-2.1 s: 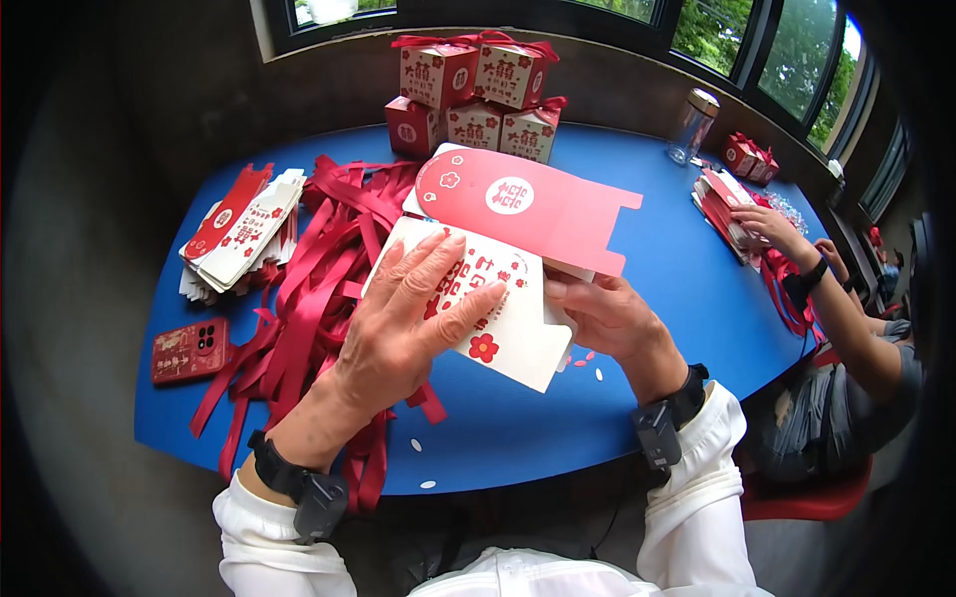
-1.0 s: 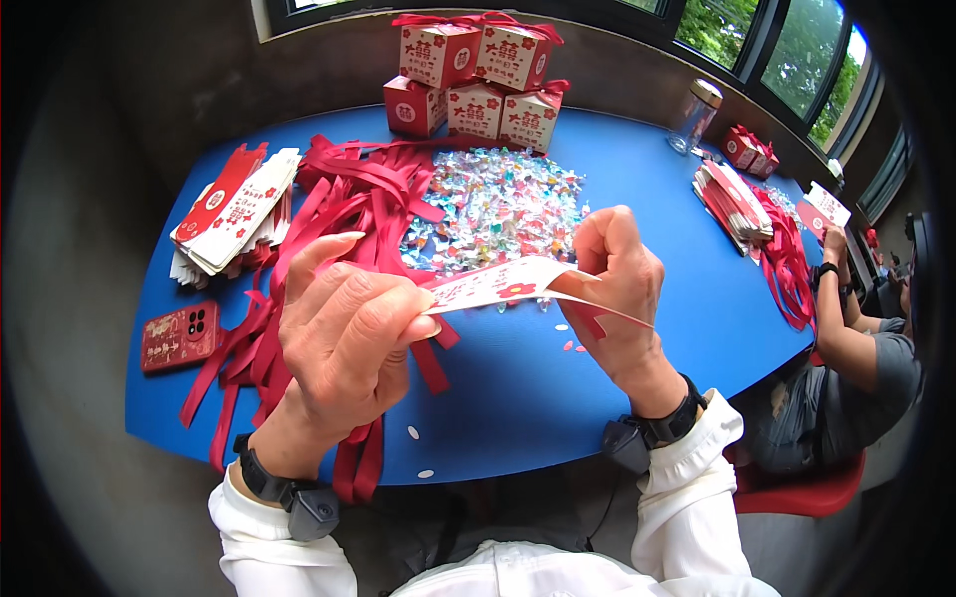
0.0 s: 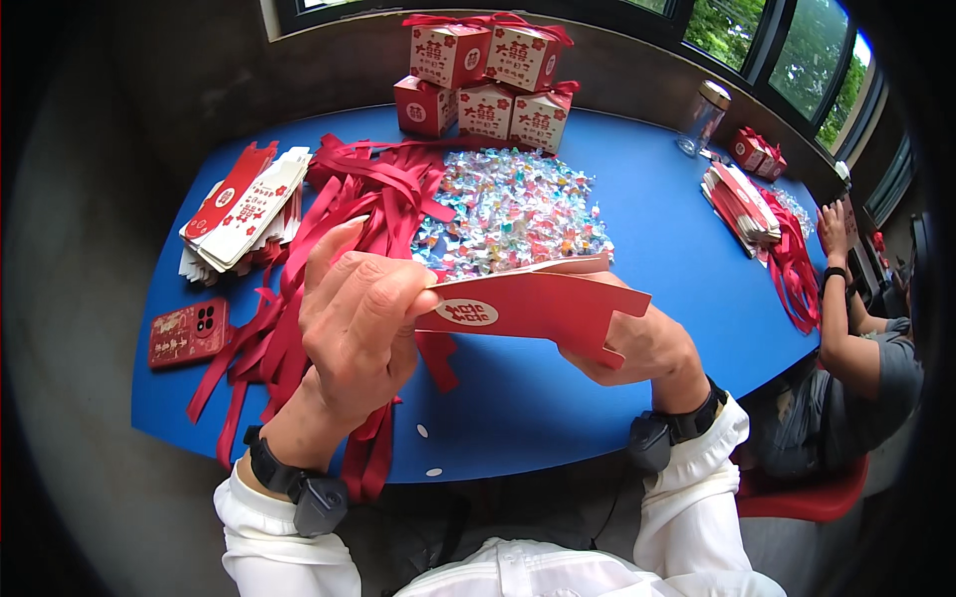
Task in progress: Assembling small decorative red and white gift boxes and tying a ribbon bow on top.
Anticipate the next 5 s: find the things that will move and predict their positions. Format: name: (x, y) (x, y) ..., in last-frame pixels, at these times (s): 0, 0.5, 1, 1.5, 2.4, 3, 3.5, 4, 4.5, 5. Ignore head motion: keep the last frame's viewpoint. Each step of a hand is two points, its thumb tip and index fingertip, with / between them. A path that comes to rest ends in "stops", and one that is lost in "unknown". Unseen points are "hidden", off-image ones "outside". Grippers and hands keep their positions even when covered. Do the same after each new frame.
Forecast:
red and white gift box: (523, 303) (535, 281) (540, 340) (536, 347) (503, 345) (492, 321) (514, 314) (506, 314) (510, 297) (540, 321)
left hand: (432, 282)/(423, 276) (467, 316)/(474, 243) (464, 461)/(520, 245) (502, 463)/(559, 319) (464, 362)/(400, 315) (447, 344)/(422, 284) (452, 341)/(430, 274) (452, 331)/(418, 265) (518, 378)/(456, 230) (500, 425)/(515, 300)
right hand: (554, 346)/(510, 304) (546, 366)/(506, 305) (560, 409)/(533, 396) (562, 404)/(571, 390) (558, 409)/(580, 380) (520, 361)/(548, 255) (530, 335)/(585, 239) (526, 402)/(523, 307) (526, 376)/(535, 341) (528, 406)/(522, 365)

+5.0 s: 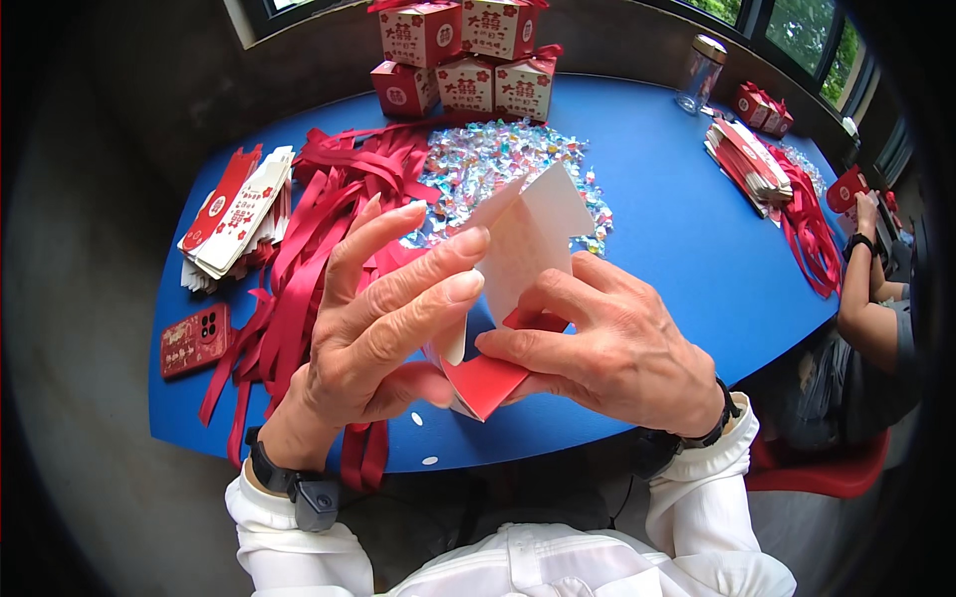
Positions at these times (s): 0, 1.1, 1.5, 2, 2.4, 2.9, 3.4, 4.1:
red and white gift box: (508, 298) (484, 302) (475, 303) (466, 309) (464, 309) (465, 309) (469, 307) (471, 316)
left hand: (464, 414)/(468, 278) (453, 378)/(439, 351) (417, 353)/(415, 347) (408, 349)/(422, 334) (417, 340)/(427, 314) (432, 334)/(433, 312) (441, 350)/(443, 319) (435, 360)/(436, 322)
right hand: (509, 390)/(497, 347) (519, 384)/(501, 348) (498, 417)/(487, 356) (515, 386)/(493, 262) (505, 378)/(482, 253) (511, 307)/(471, 285) (515, 301)/(472, 287) (510, 386)/(455, 277)

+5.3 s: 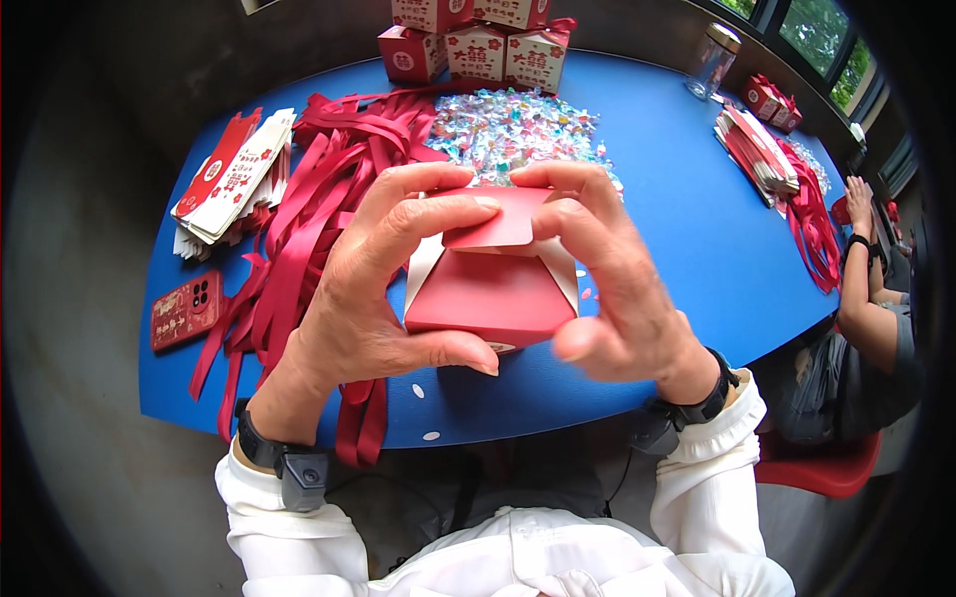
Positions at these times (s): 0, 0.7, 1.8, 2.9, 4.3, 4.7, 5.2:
red and white gift box: (490, 272) (488, 285) (505, 292) (503, 276) (554, 277) (538, 261) (498, 246)
left hand: (487, 383)/(486, 203) (479, 403)/(500, 210) (482, 423)/(509, 218) (505, 370)/(503, 203) (504, 371)/(502, 195) (485, 366)/(493, 215) (458, 250)/(467, 200)
right hand: (532, 382)/(518, 239) (499, 251)/(486, 192) (500, 247)/(512, 191) (552, 342)/(507, 168) (566, 182)/(566, 187) (625, 147)/(582, 110) (573, 205)/(565, 201)

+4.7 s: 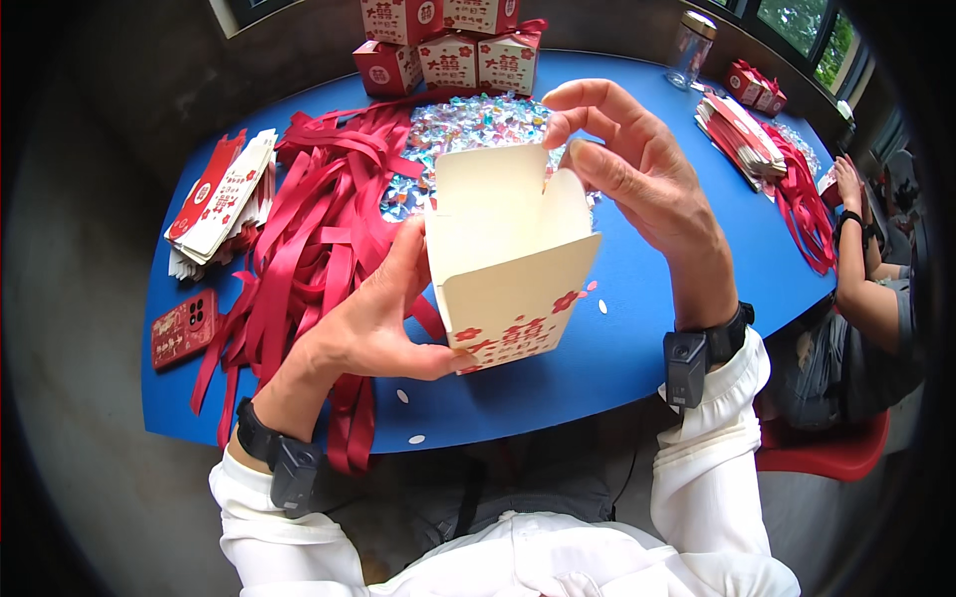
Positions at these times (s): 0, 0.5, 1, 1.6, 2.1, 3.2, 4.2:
red and white gift box: (505, 261) (463, 250) (477, 262) (488, 263) (494, 261) (481, 269) (447, 266)
left hand: (458, 366)/(460, 220) (423, 256)/(436, 207) (462, 277)/(417, 185) (470, 273)/(487, 254) (477, 261)/(484, 245) (477, 262)/(484, 246) (360, 171)/(397, 184)
right hand: (573, 141)/(534, 109) (530, 204)/(524, 201) (518, 220)/(503, 219) (534, 249)/(492, 213) (519, 249)/(501, 229) (519, 237)/(531, 239) (502, 311)/(497, 238)

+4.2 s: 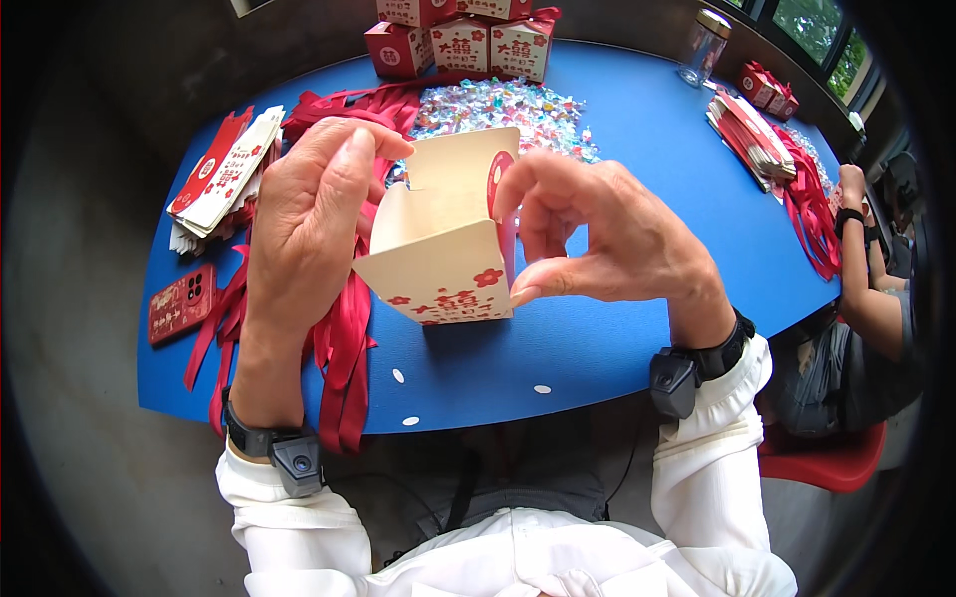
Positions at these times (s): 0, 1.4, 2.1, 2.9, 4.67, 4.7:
red and white gift box: (448, 239) (482, 248) (491, 247) (489, 250) (500, 253) (499, 253)
left hand: (363, 137)/(401, 154) (452, 222)/(441, 223) (454, 247)/(457, 229) (462, 262)/(454, 264) (447, 266)/(448, 272) (446, 267)/(448, 273)
right hand: (503, 287)/(501, 213) (506, 254)/(498, 230) (511, 255)/(508, 228) (510, 267)/(506, 250) (522, 273)/(522, 266) (522, 273)/(522, 266)

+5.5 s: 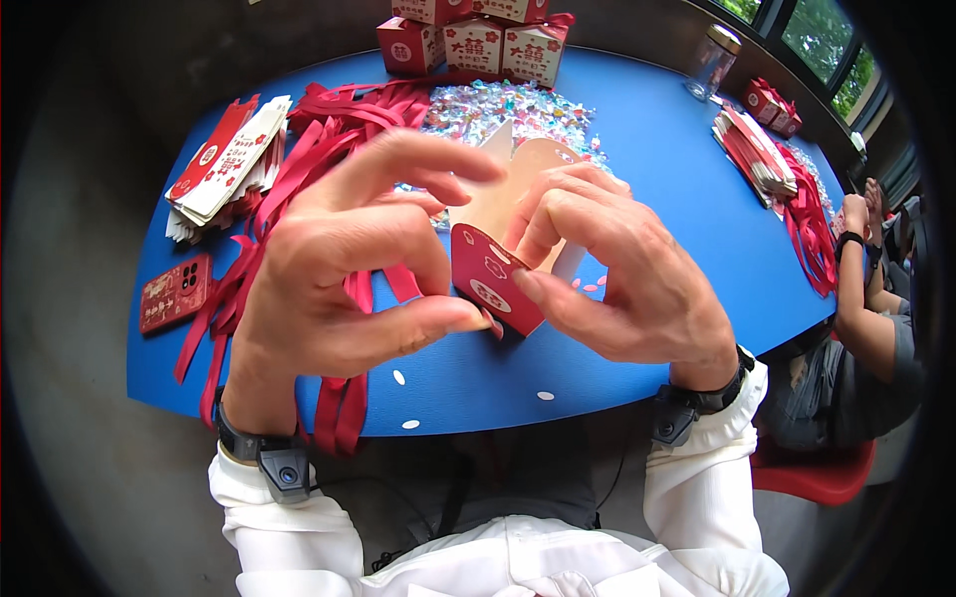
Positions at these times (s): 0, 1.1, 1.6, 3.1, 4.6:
red and white gift box: (511, 246) (496, 258) (480, 242) (432, 243) (433, 242)
handful of wrapped candies: hidden hidden hidden (554, 243) (534, 257)
left hand: (437, 303)/(431, 289) (473, 354)/(426, 270) (483, 346)/(426, 288) (502, 325)/(458, 288) (504, 321)/(463, 287)
right hand: (527, 281)/(535, 261) (557, 265)/(572, 229) (553, 172)/(542, 116) (559, 280)/(534, 207) (534, 269)/(525, 254)

